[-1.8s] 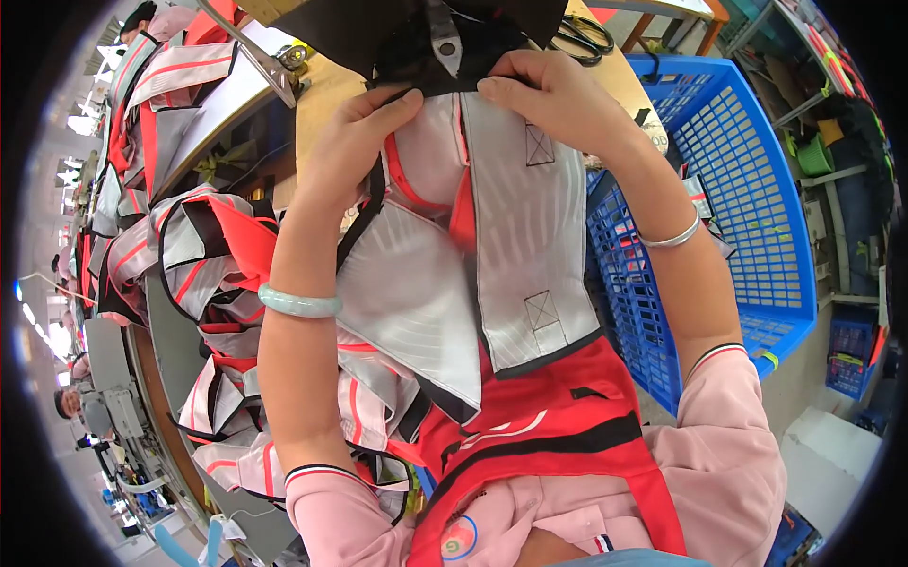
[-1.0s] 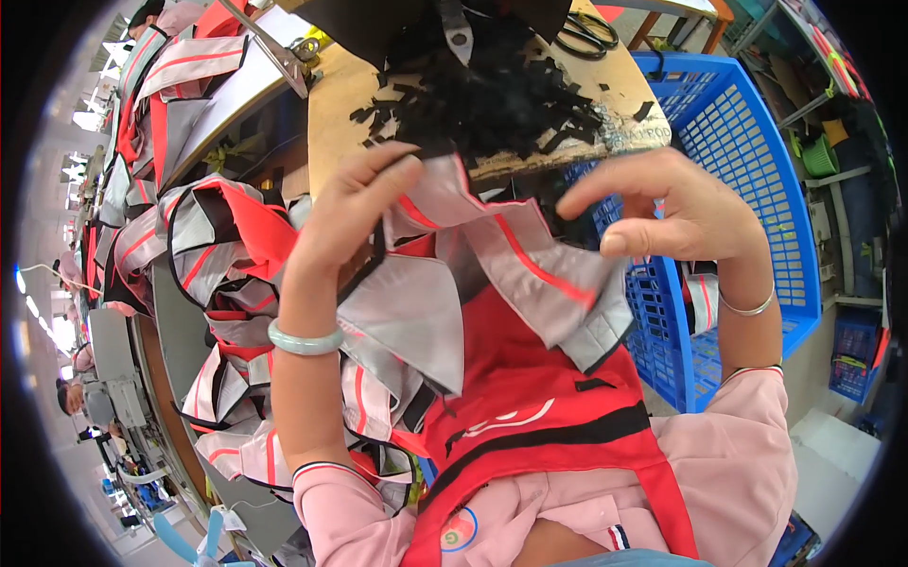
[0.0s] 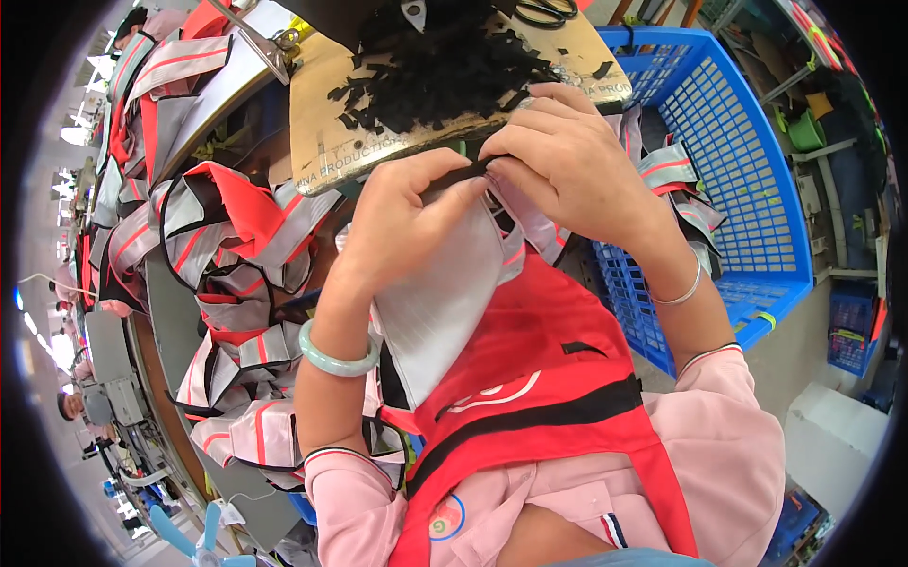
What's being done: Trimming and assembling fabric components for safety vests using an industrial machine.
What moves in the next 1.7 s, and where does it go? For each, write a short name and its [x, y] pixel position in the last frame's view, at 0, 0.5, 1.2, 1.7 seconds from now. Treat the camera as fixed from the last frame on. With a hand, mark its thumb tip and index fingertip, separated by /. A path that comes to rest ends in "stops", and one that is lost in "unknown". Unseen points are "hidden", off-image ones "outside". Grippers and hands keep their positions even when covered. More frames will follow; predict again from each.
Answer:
grey and red safety vest: [542, 227] [516, 170] [508, 141] hidden
grey and red safety vest: [440, 291] [399, 198] [386, 175] [438, 204]
left hand: [478, 187]/[470, 173] [420, 85]/[416, 85] [404, 57]/[404, 58] [444, 109]/[440, 106]
right hand: [509, 162]/[503, 145] [463, 71]/[466, 74] [443, 42]/[448, 43] unknown

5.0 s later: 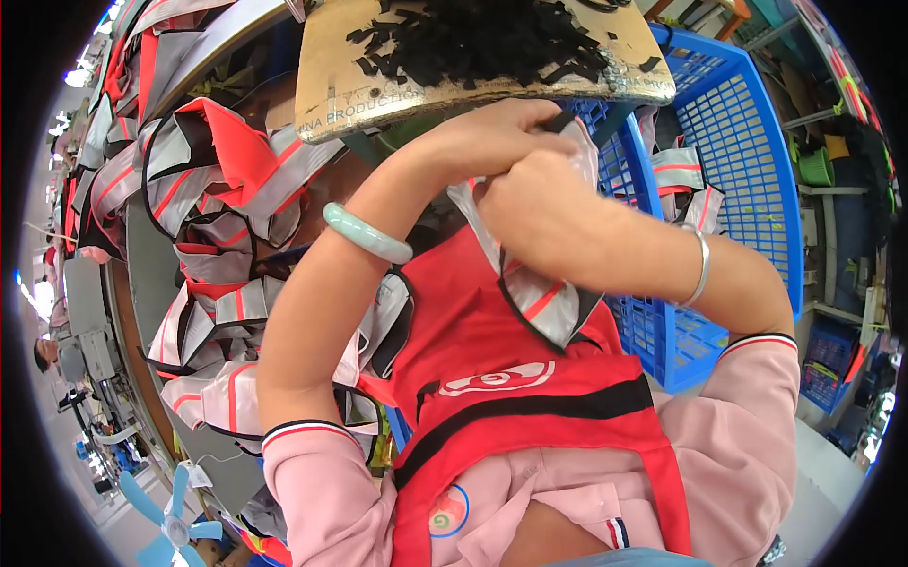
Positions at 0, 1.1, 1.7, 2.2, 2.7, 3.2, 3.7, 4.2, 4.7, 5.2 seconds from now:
grey and red safety vest: [532, 283] [484, 187] [474, 150] [475, 144] [469, 147] [433, 196] [565, 292] [530, 211] [499, 146] [499, 128]
left hand: [571, 138]/[565, 146] [466, 65]/[458, 72] [449, 15]/[442, 21] [445, 7]/[436, 11] outside [457, 90]/[457, 91] [574, 156]/[570, 145] [486, 123]/[472, 104] [458, 26]/[444, 31] [450, 2]/[445, 9]
right hand: [526, 225]/[517, 202] [530, 64]/[532, 62] [500, 27]/[507, 24] [494, 22]/[497, 17] [494, 11]/[499, 5] [531, 199]/[519, 164] [527, 192]/[519, 174] [543, 113]/[547, 105] [515, 22]/[523, 25] [504, 1]/[511, 3]

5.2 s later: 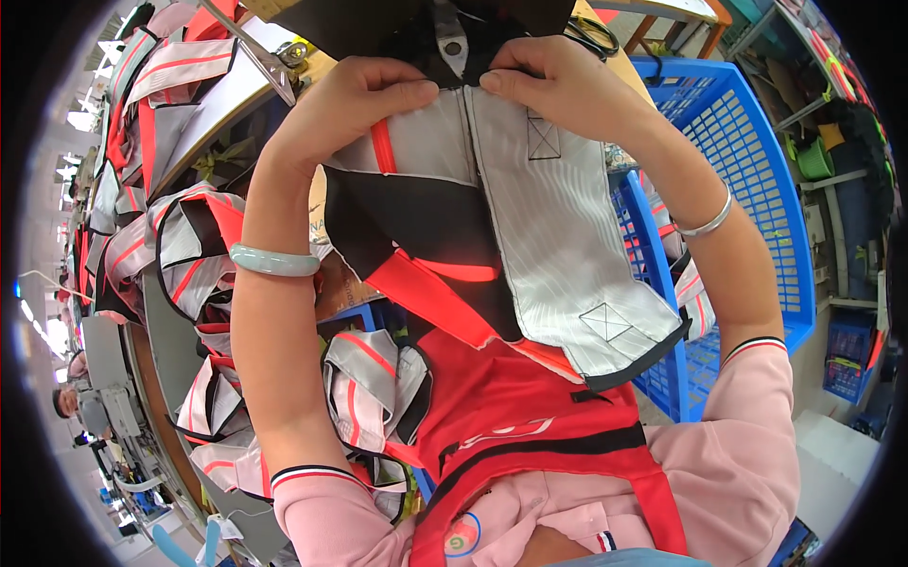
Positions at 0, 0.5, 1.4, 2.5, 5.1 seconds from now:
grey and red safety vest: [497, 227] [511, 289] [539, 282] [541, 213] [702, 246]
left hand: [431, 95]/[428, 97] [433, 202]/[425, 201] [520, 243]/[530, 232] [442, 83]/[440, 84] [221, 448]/[220, 430]
right hand: [488, 86]/[496, 82] [581, 277]/[577, 265] [545, 261]/[557, 245] [512, 91]/[547, 88] [464, 388]/[418, 336]

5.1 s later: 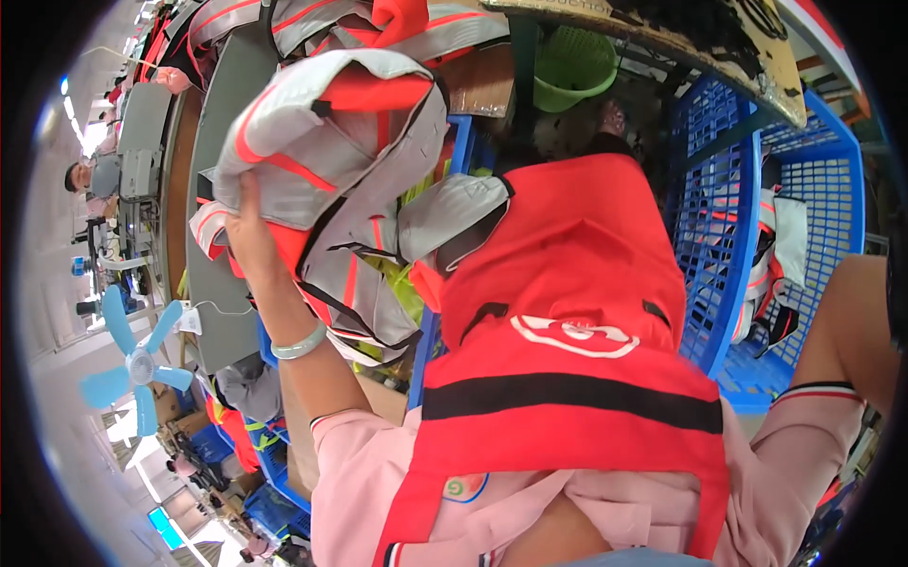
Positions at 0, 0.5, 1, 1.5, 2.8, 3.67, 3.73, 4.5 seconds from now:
grey and red safety vest: [326, 163] [273, 126] [347, 244] [470, 165] [602, 145] [605, 46] [610, 45] [580, 89]
left hand: [244, 175]/[251, 165] [147, 175]/[155, 158] unknown
right hand: [751, 25]/[700, 0] [508, 83]/[492, 93] [422, 285]/[402, 243] [567, 115]/[534, 96] [700, 81]/[696, 79] outside outside [631, 62]/[636, 49]

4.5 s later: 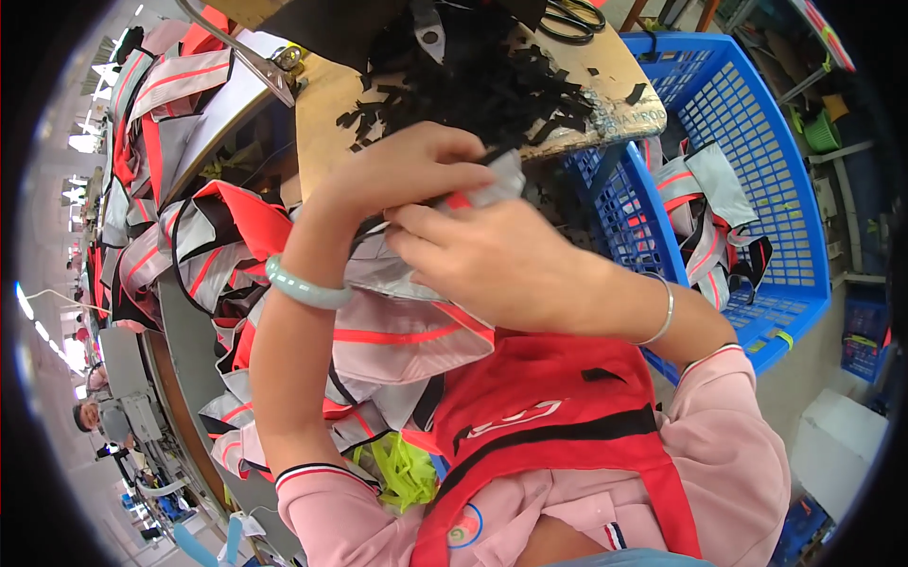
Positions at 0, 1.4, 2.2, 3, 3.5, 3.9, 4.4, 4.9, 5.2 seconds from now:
grey and red safety vest: [411, 312] [446, 224] [423, 273] [494, 284] [465, 227] [461, 216] [459, 234] [493, 293] [485, 270]
left hand: [481, 170]/[468, 173] [419, 101]/[416, 100] [441, 167]/[429, 175] [424, 234]/[420, 207] [383, 92]/[383, 112] [369, 76]/[379, 90] [336, 78]/[349, 89] [454, 240]/[453, 213] [421, 244]/[423, 211]
right hand: [439, 253]/[437, 235] [472, 73]/[476, 75] [500, 236]/[489, 212] [532, 159]/[539, 151] [496, 76]/[506, 82] [485, 55]/[495, 57] [526, 45]/[535, 47] [495, 236]/[480, 182] [542, 194]/[557, 166]

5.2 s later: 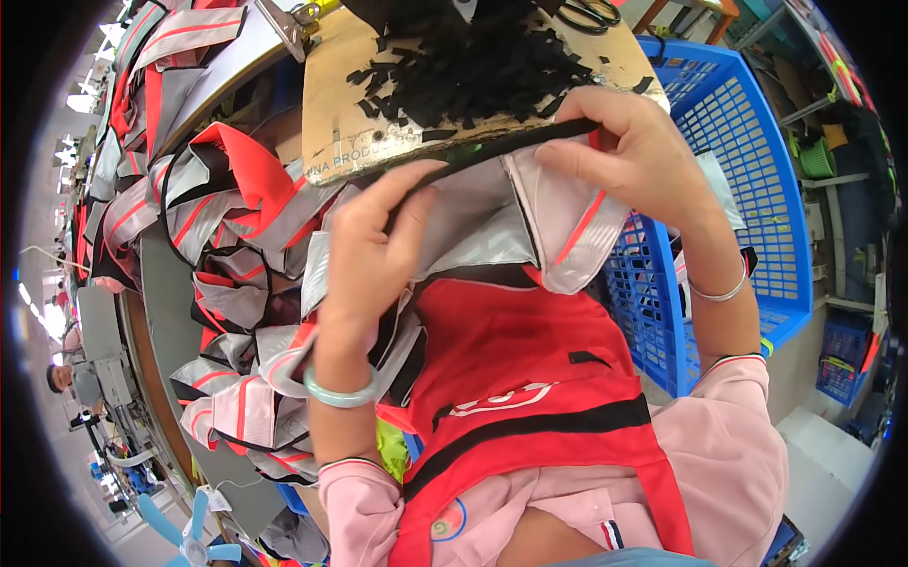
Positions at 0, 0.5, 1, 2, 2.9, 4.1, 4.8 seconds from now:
grey and red safety vest: [490, 227] [458, 169] [453, 145] [521, 261] [389, 317] [466, 170] [460, 151]
left hand: [426, 197]/[432, 164] [402, 80]/[398, 79] [406, 51]/[404, 57] [499, 176]/[493, 156] [404, 406]/[426, 372] [440, 62]/[432, 58] [428, 38]/[430, 42]
right hand: [553, 156]/[567, 134] [522, 73]/[535, 72] [508, 49]/[517, 50] [494, 180]/[487, 131] [538, 364]/[556, 340] [524, 35]/[537, 52] [525, 11]/[549, 35]

